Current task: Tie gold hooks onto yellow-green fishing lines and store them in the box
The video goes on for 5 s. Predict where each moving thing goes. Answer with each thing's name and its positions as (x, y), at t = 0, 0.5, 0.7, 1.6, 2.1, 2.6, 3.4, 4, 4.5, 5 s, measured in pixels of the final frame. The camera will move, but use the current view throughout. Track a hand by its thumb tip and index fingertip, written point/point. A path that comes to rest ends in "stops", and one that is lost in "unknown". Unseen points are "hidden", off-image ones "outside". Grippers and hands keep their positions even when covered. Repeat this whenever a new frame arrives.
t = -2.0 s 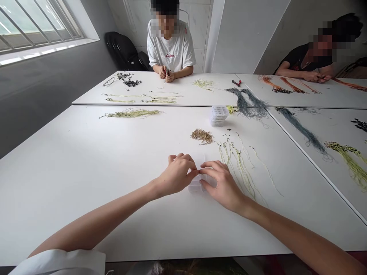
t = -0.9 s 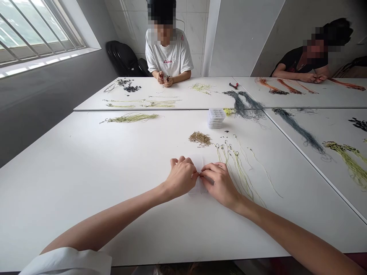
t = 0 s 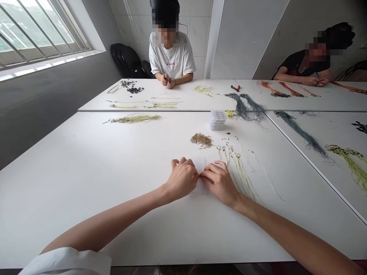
left hand: (198, 174)/(196, 183) (195, 174)/(192, 184) (194, 174)/(192, 184) (196, 173)/(196, 179) (196, 173)/(194, 179) (197, 175)/(197, 177) (196, 182)/(199, 179) (197, 183)/(198, 181) (194, 188)/(199, 176) (193, 188)/(199, 176)

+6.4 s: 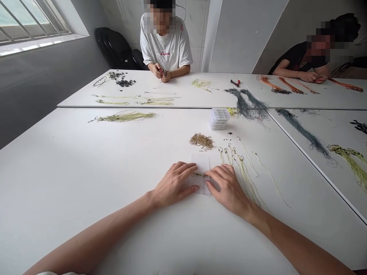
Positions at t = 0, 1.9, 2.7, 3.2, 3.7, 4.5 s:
yellow-green fishing line: hidden hidden hidden (225, 167) (232, 159) (226, 162)
left hand: (197, 188)/(200, 169) (224, 266)/(237, 254) (237, 273)/(246, 253) (237, 274)/(246, 268) (224, 149)/(227, 146) (225, 158)/(229, 159)
right hand: (210, 180)/(205, 177) (242, 151)/(240, 150) (232, 146)/(230, 148) (221, 149)/(221, 152) (245, 148)/(244, 151) (231, 164)/(229, 166)

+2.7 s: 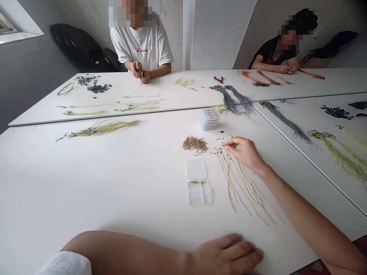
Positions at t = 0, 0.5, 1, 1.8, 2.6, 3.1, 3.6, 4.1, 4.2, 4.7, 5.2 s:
yellow-green fishing line: hidden (223, 170) (235, 169) (230, 175) (310, 211) (264, 198) (226, 197) (227, 201) (227, 202) (222, 202) (220, 203)
left hand: outside/(259, 262) outside (225, 159)/(226, 154) (228, 172)/(232, 170) unknown
right hand: (227, 148)/(226, 150) (217, 152)/(217, 155) (247, 155)/(246, 159) (235, 176)/(233, 179) (348, 199)/(332, 197) (268, 189)/(266, 192) (227, 178)/(226, 183) (222, 181)/(222, 186) (222, 182)/(221, 185) (216, 182)/(214, 186) (214, 182)/(211, 183)

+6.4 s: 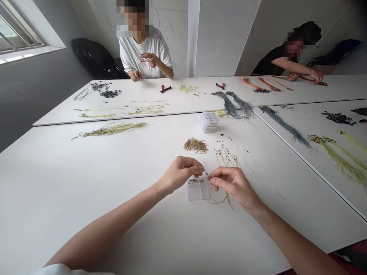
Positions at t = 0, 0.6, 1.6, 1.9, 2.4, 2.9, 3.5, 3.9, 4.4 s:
yellow-green fishing line: (215, 195) (214, 196) (214, 190) (219, 179) (219, 182) (219, 183) (215, 181) (214, 183) (211, 177)
gold fishing hook: (206, 173) (207, 178) (207, 175) (208, 171) (210, 171) (212, 180) (214, 177) (211, 177) (209, 177)
left hand: (205, 169)/(204, 175) (206, 177)/(209, 182) (207, 169)/(205, 177) (206, 170)/(204, 177) (209, 172)/(208, 176) (212, 180)/(208, 187) (214, 182)/(211, 189) (213, 180)/(210, 188) (209, 176)/(209, 176)
right hand: (212, 179)/(211, 184) (212, 179)/(209, 185) (211, 177)/(215, 183) (217, 174)/(225, 182) (215, 172)/(214, 177) (218, 177)/(221, 182) (217, 177)/(218, 181) (220, 174)/(217, 173) (218, 177)/(217, 180)

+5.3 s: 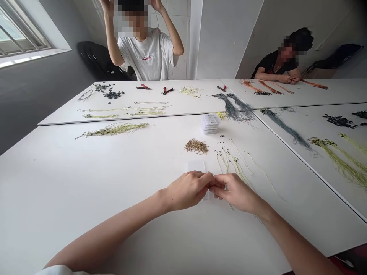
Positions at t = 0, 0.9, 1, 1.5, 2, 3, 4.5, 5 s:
yellow-green fishing line: (211, 186) (209, 186) (208, 185) (208, 182) (209, 183) (209, 186) (212, 174) (212, 175)
left hand: (206, 187)/(213, 190) (205, 185)/(214, 185) (205, 185)/(214, 185) (203, 182)/(211, 180) (207, 184)/(211, 183) (206, 186)/(211, 187) (207, 177)/(210, 178) (211, 172)/(212, 177)
right hand: (213, 189)/(215, 195) (210, 186)/(213, 191) (210, 187)/(212, 192) (210, 183)/(212, 187) (211, 184)/(211, 187) (211, 189)/(211, 189) (215, 175)/(216, 179) (215, 177)/(215, 180)

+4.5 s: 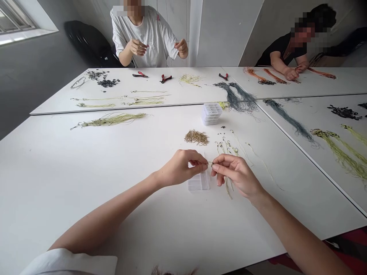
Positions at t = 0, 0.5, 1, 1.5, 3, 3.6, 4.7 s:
yellow-green fishing line: (211, 164) (211, 165) (211, 165) (213, 162) (213, 164) (213, 162) (218, 158)
gold fishing hook: (209, 163) (210, 162) (210, 162) (211, 159) hidden (213, 161) (216, 158)
left hand: (205, 167)/(209, 168) (210, 163)/(210, 167) (211, 168)/(210, 169) (212, 162)/(215, 168) (213, 165)/(215, 167) (211, 162)/(213, 164) (212, 162)/(218, 166)

